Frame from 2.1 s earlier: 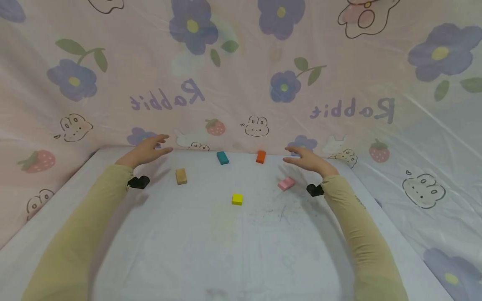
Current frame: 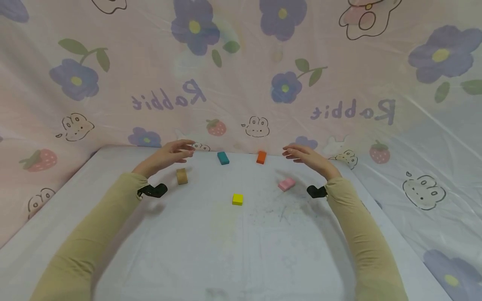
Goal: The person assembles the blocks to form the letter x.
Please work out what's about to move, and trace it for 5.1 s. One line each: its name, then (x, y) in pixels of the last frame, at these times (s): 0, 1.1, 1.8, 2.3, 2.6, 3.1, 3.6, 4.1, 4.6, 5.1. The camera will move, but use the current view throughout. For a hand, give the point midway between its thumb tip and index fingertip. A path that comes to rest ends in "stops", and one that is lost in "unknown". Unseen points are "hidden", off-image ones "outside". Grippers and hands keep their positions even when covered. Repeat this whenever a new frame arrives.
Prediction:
left hand: (195, 148) (206, 157) (215, 164) (221, 170) (226, 173) (234, 179) (237, 185) (238, 189) (239, 193) (241, 196)
right hand: (289, 150) (288, 159) (288, 165) (288, 167) (288, 168) (288, 171) (287, 172) (287, 174) (287, 176) (286, 178)

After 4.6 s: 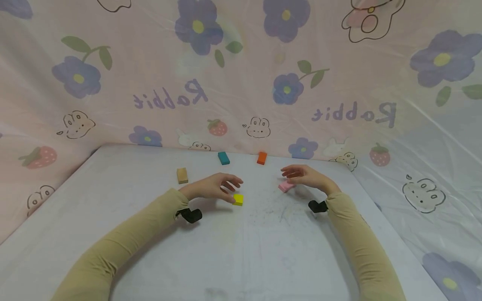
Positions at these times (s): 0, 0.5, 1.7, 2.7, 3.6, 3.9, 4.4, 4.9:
left hand: (240, 193) (242, 196) (242, 199) stops
right hand: (288, 176) (287, 179) (285, 183) stops

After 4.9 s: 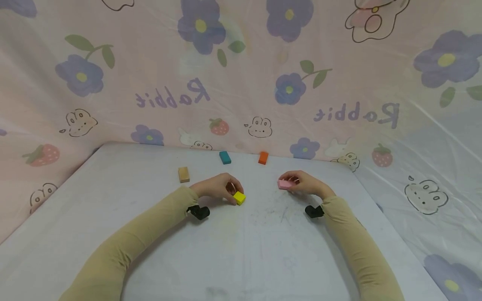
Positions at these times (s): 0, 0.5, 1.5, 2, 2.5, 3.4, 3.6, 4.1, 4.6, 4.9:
yellow cube block: (240, 198) (236, 194) (235, 189) (239, 185) stops
pink rectangular block: (285, 184) (285, 183) (270, 186) (263, 187) (257, 190) (251, 192) stops
left hand: (241, 200) (239, 196) (237, 190) (241, 187) stops
right hand: (286, 185) (285, 183) (269, 186) (263, 187) (256, 190) (251, 193) (251, 194) (251, 194) (253, 194) (257, 196)

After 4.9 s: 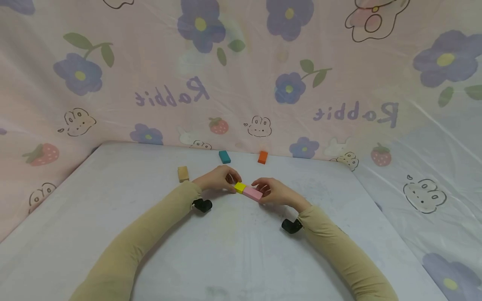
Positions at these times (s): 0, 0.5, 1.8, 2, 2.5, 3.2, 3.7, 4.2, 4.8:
left hand: (241, 187) (240, 186) (240, 184) (240, 184) (240, 184) (236, 179) (223, 169) (206, 162) (189, 166)

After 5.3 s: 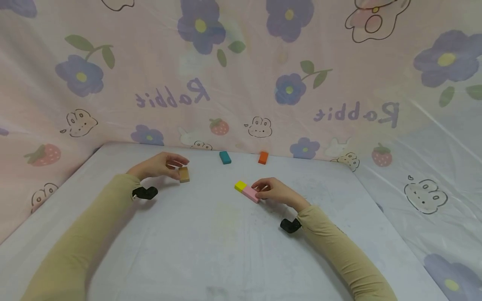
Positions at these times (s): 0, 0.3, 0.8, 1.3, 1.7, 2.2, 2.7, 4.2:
tan wooden rectangular block: (184, 175) (184, 175) (184, 176) (186, 176) (187, 177) (188, 177) (189, 177) (199, 178)
left hand: (184, 171) (186, 173) (187, 174) (186, 174) (186, 175) (186, 177) (186, 177) (198, 179)

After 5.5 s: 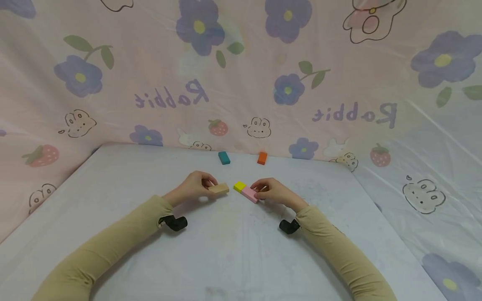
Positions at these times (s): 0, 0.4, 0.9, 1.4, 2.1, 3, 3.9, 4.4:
tan wooden rectangular block: (219, 189) (223, 191) (227, 193) stops
left hand: (218, 192) (223, 193) (227, 195) (229, 197) (227, 197) (227, 199) (228, 198) (230, 193)

